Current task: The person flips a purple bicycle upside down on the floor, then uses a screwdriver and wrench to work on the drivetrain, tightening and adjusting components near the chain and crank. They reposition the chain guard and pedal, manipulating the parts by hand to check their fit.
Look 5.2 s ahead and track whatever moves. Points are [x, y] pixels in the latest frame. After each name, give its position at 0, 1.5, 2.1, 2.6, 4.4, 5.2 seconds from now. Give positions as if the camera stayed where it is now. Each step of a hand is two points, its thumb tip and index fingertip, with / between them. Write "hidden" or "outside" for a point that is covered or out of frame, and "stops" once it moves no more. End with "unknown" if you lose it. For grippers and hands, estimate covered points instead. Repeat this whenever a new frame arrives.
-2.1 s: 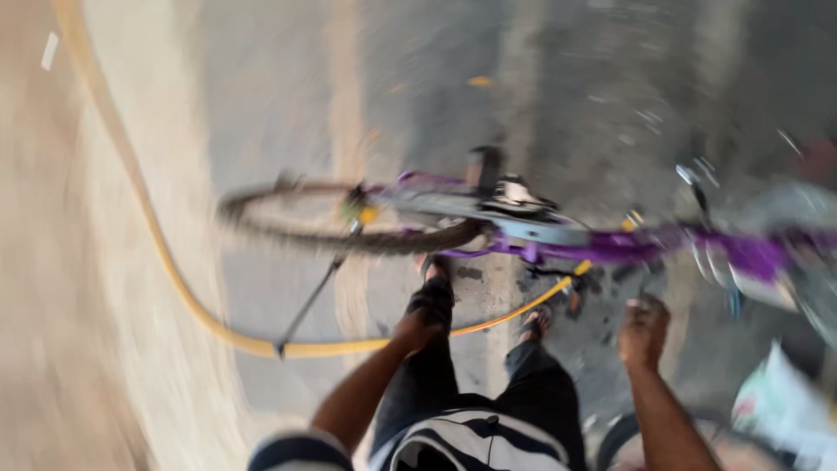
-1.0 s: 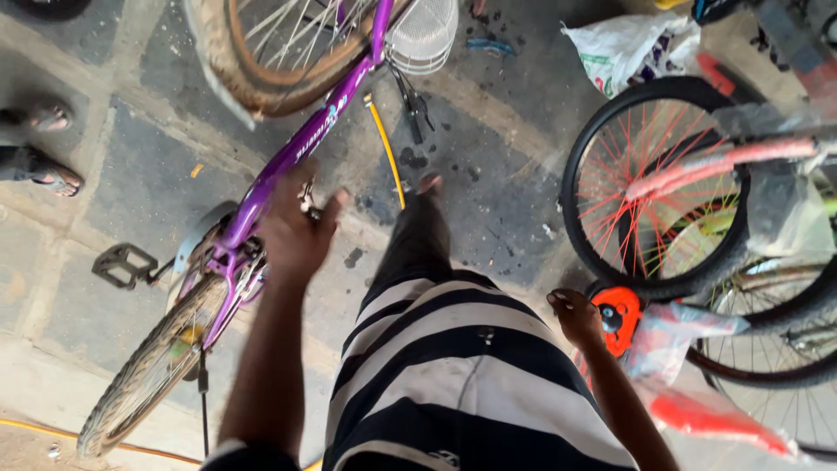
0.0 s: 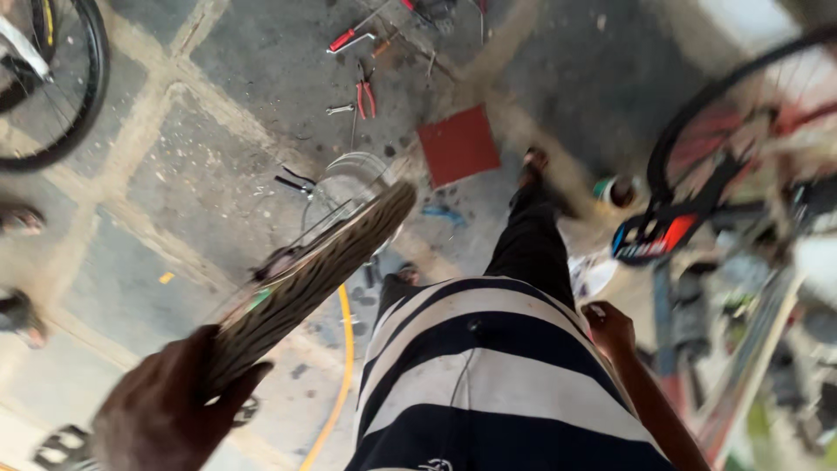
large red-handled screwdriver: hidden [359, 33] [359, 33] [359, 33] outside outside
offset ring wrench: hidden [354, 47] [354, 47] [354, 47] hidden outside
left hand: [250, 375]/[210, 342] outside outside outside [377, 71]/[377, 90] [170, 188]/[181, 209]
right hand: [573, 294]/[581, 291] outside outside outside outside outside

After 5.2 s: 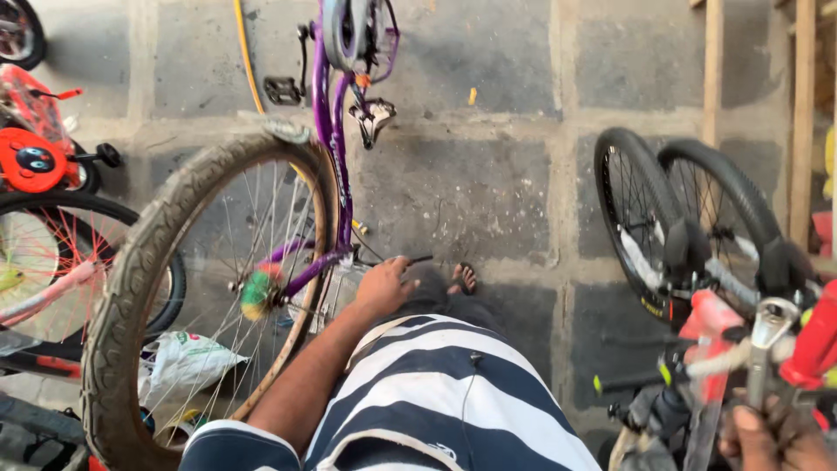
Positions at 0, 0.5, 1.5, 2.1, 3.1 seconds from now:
large red-handled screwdriver: [807, 356] [693, 174] [456, 27] [415, 63] [417, 79]
offset ring wrench: [760, 366] [702, 200] outside [418, 42] [429, 59]
small red-handled screwdriver: hidden hidden outside [436, 24] [412, 33]
left hand: [419, 284]/[409, 265] [404, 104]/[385, 94] [343, 58]/[326, 77] [340, 23]/[319, 55] [303, 55]/[291, 65]
right hand: [740, 410]/[733, 401] [691, 239]/[692, 236] [479, 28]/[482, 34] [420, 70]/[423, 76] [432, 71]/[437, 59]

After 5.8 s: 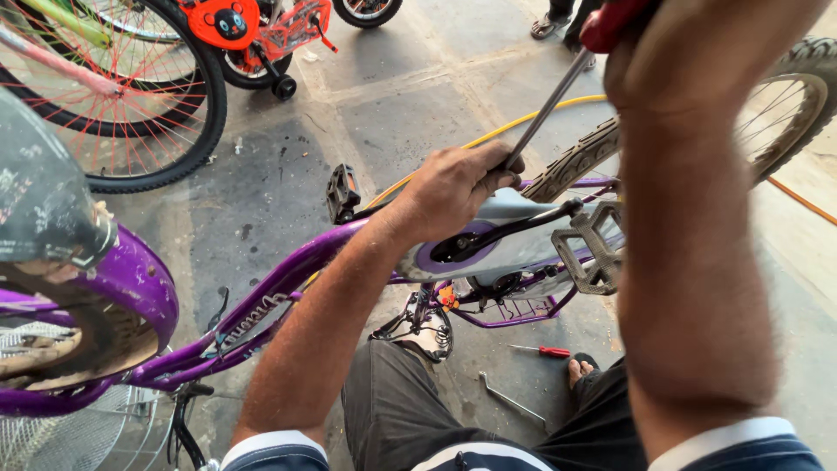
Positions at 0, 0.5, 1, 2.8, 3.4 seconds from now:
left hand: [510, 181]/[512, 167] [480, 232]/[486, 185] [481, 230]/[485, 183] [529, 167]/[526, 159] [537, 170]/[514, 154]

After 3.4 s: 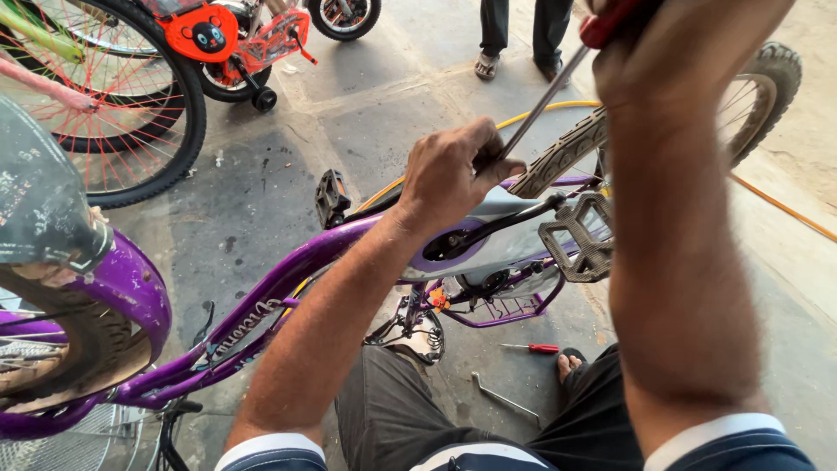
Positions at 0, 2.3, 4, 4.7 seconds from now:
left hand: [521, 165]/[499, 152] [511, 165]/[508, 150] [469, 198]/[478, 180] [472, 196]/[480, 179]
right hand: outside/[662, 10] outside/[673, 15] outside outside

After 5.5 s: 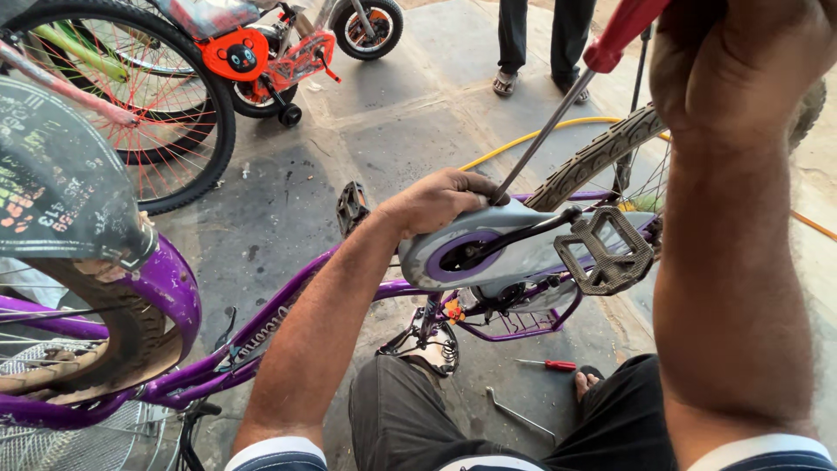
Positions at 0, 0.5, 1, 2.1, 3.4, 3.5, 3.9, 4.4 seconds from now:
large red-handled screwdriver: [588, 73] [662, 78] [607, 291] [394, 407] [489, 344] [492, 338] [468, 370] hidden
left hand: [482, 210]/[502, 206] [489, 206]/[499, 198] [434, 216]/[432, 207] [306, 419]/[324, 381] [454, 293]/[455, 287] [456, 299]/[453, 290] [453, 297]/[437, 280] [456, 286]/[435, 257]
right hand: outside/[715, 13] [725, 9]/[726, 31] [652, 283]/[657, 234] [445, 429]/[437, 406] [476, 351]/[482, 354] [480, 345]/[491, 351] [461, 374]/[461, 373] [406, 417]/[395, 413]

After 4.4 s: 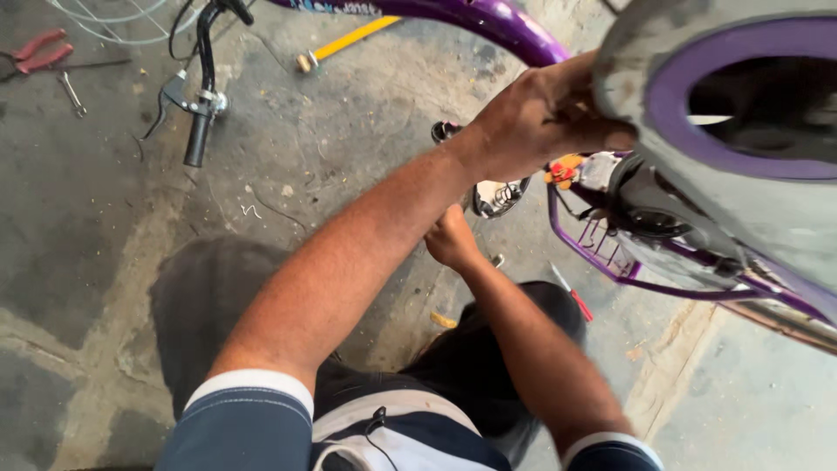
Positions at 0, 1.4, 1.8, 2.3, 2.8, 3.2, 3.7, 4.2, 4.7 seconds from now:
large red-handled screwdriver: hidden hidden [576, 149] [588, 155] [590, 157] [593, 159] [588, 151] [605, 166] [578, 154]
left hand: [625, 143]/[646, 71] [550, 139]/[552, 142] [533, 163]/[545, 144] [548, 169]/[560, 133] [549, 170]/[559, 138] [553, 174]/[564, 146] [550, 167]/[557, 134] [564, 161]/[587, 170] [534, 167]/[551, 161]
right hand: [409, 210]/[403, 196] [507, 220]/[502, 212] [616, 147]/[611, 131] [639, 156]/[644, 143] [635, 155]/[640, 141] [643, 158]/[647, 141] [647, 151]/[653, 138] [628, 149]/[637, 134] [611, 134]/[620, 121]

